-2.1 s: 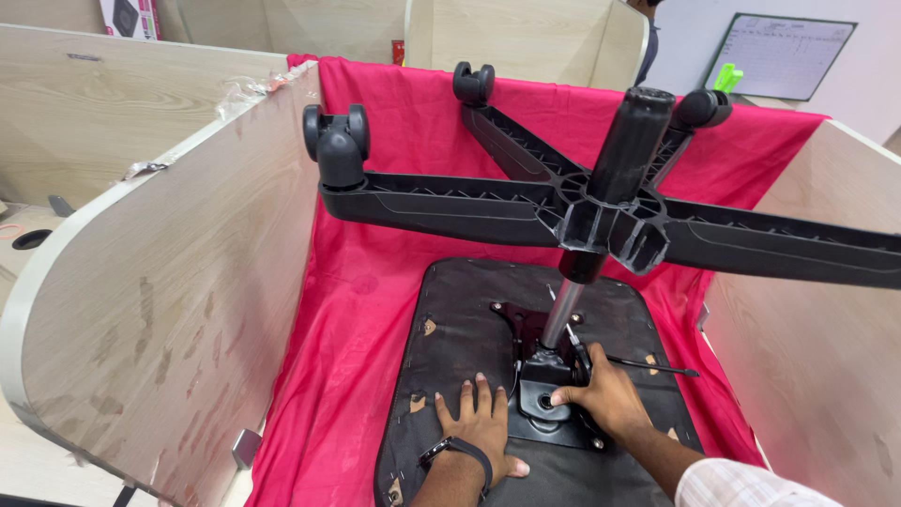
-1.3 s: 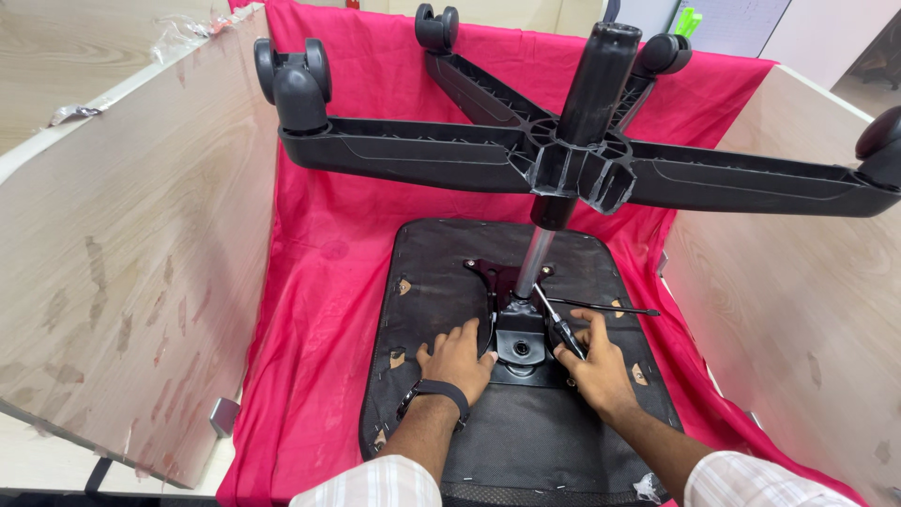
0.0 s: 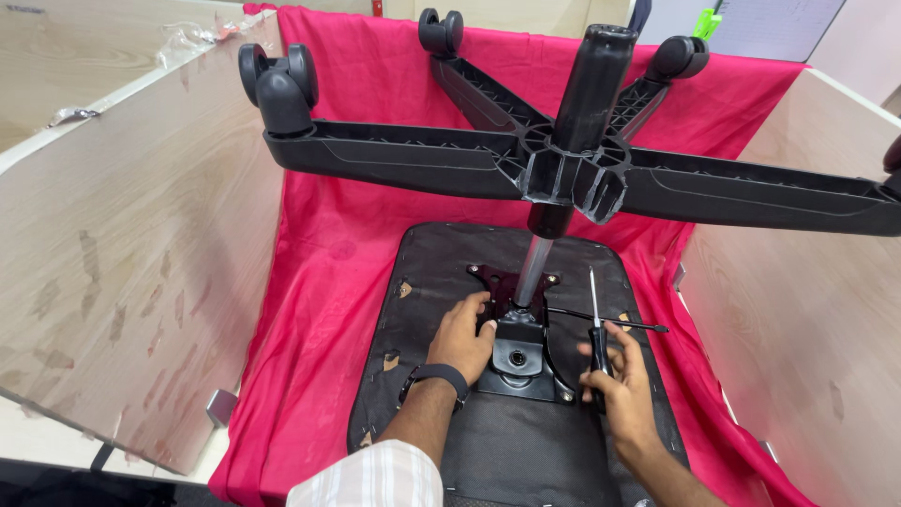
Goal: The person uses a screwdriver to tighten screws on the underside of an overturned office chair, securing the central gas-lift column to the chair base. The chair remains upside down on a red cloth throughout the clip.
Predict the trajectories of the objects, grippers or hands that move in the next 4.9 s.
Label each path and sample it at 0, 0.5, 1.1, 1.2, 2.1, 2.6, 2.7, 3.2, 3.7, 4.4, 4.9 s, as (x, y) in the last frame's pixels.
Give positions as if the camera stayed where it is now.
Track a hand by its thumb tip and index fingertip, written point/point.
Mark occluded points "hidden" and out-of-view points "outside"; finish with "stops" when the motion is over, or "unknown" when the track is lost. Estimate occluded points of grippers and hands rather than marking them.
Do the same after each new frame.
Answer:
black-handled screwdriver: (598, 338) (575, 288) (590, 259) (591, 258) (577, 246) stops
left hand: (491, 323)/(484, 293) (489, 304)/(493, 276) (524, 308)/(513, 279) stops
right hand: (590, 374)/(604, 327) (574, 300)/(594, 286) (587, 249)/(599, 253) (595, 243)/(608, 248) (585, 231)/(594, 239) (581, 228)/(588, 236) (581, 230)/(587, 242) (580, 232)/(584, 248) (586, 232)/(590, 240) (574, 229)/(573, 237) (573, 225)/(581, 233)

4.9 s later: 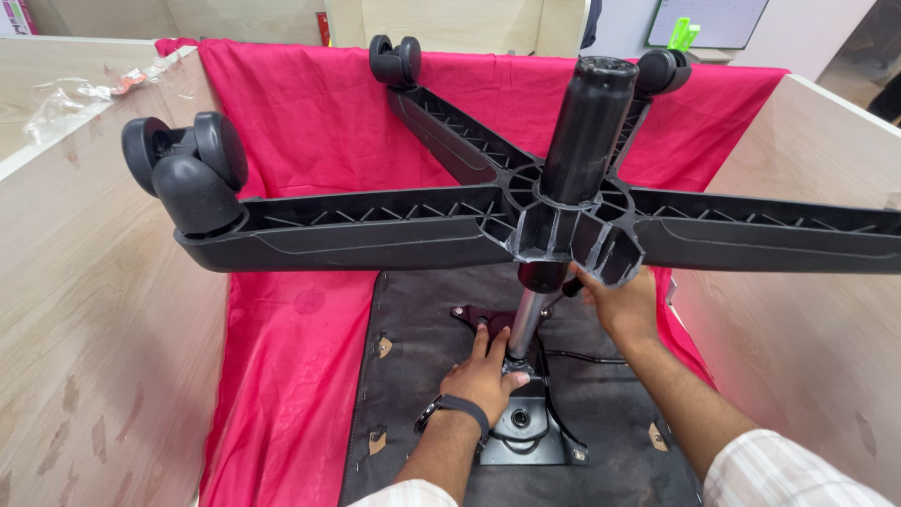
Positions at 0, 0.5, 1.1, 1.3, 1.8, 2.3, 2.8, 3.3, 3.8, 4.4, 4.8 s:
left hand: (526, 371)/(504, 328) (524, 373)/(506, 330) (555, 315)/(527, 294) (557, 300)/(535, 278) (563, 305)/(540, 279) (561, 302)/(537, 275) (560, 304)/(533, 270) (560, 308)/(537, 280) (560, 305)/(533, 281) (559, 307)/(535, 279) (561, 313)/(537, 291)
right hand: (572, 266)/(581, 272) (582, 270)/(584, 285) (583, 276)/(592, 277) (583, 282)/(591, 277) (580, 282)/(600, 318) (583, 285)/(598, 288) (579, 271)/(582, 275) (563, 283)/(569, 281) (560, 300)/(566, 283) (554, 278)/(561, 292) (567, 263)/(561, 277)

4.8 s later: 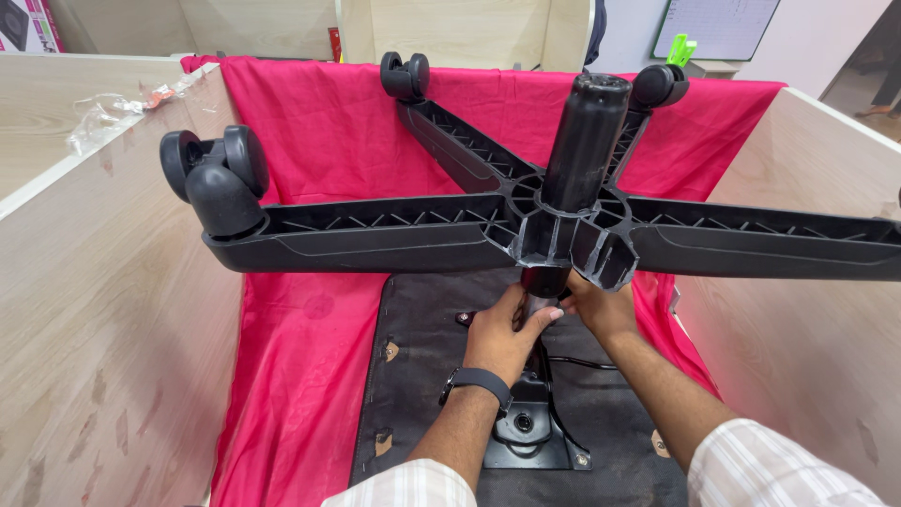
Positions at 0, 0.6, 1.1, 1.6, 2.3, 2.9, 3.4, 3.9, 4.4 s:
left hand: (560, 311)/(538, 291) (561, 311)/(538, 293) (555, 314)/(535, 288) (548, 325)/(529, 294) stops
right hand: (567, 265)/(561, 279) (556, 292)/(553, 282) (556, 291)/(569, 298) (572, 293)/(579, 287) (569, 270)/(561, 274) (566, 267)/(553, 273) (555, 291)/(564, 292) (571, 281)/(559, 274) (559, 277)/(564, 274)

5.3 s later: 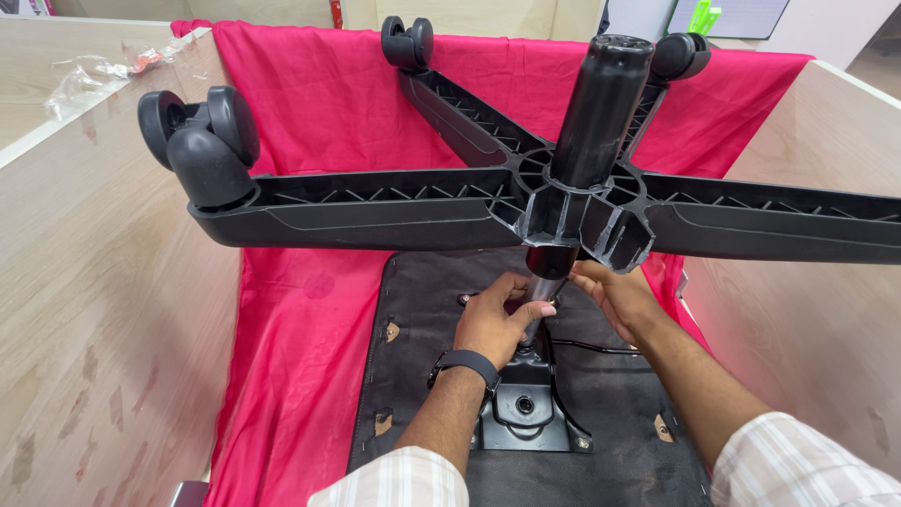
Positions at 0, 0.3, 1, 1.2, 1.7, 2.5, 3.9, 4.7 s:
right hand: (577, 261)/(570, 246) (572, 261)/(576, 258) (573, 269)/(580, 272) (569, 270)/(579, 272) (569, 275)/(575, 267) (562, 269)/(573, 263) (580, 252)/(586, 253) (571, 270)/(569, 259)

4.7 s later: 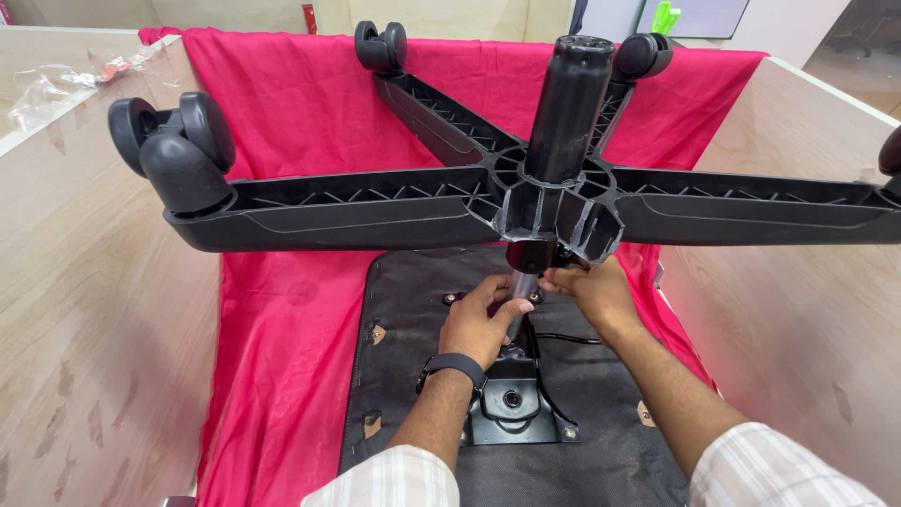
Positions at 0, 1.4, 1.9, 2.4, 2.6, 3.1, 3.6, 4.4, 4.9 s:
black-handled screwdriver: (560, 261) (569, 284) (575, 324) (572, 318) (568, 314) (560, 306) (545, 300) (488, 290) (472, 290)
left hand: (532, 302)/(508, 282) (532, 306)/(506, 284) (531, 304)/(507, 283) (531, 305)/(506, 284) (532, 305)/(506, 283) (529, 307)/(505, 287) (519, 298)/(511, 291) (496, 283)/(509, 295) (492, 300)/(496, 291)
right hand: (550, 268)/(548, 257) (579, 263)/(594, 270) (582, 320)/(567, 314) (581, 317)/(572, 312) (577, 317)/(573, 310) (559, 318)/(563, 301) (545, 308)/(559, 295) (516, 302)/(505, 309) (545, 310)/(541, 311)

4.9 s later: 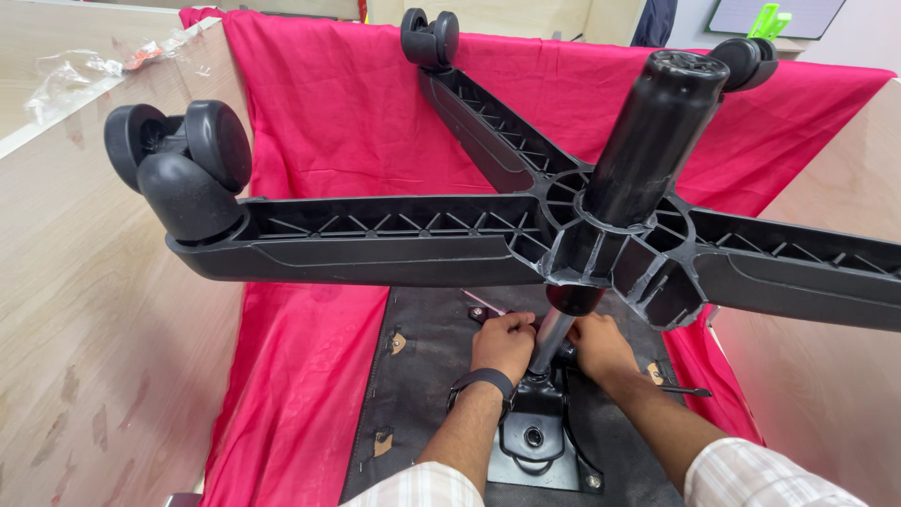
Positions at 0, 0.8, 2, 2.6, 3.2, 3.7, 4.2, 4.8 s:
black-handled screwdriver: (504, 314) (500, 319) (502, 322) (502, 321) (501, 321) (502, 318) (499, 312) (547, 302)
left hand: (526, 329)/(531, 317) (518, 337)/(526, 318) (517, 344)/(527, 322) (517, 342)/(526, 321) (517, 341)/(525, 322) (517, 340)/(525, 320) (518, 332)/(524, 318) (531, 305)/(541, 294)
right hand: (583, 337)/(577, 338) (572, 316)/(581, 315) (567, 320)/(567, 317) (579, 320)/(581, 313) (565, 319)/(568, 313) (566, 314)/(575, 307) (563, 315)/(564, 308) (547, 308)/(538, 310)

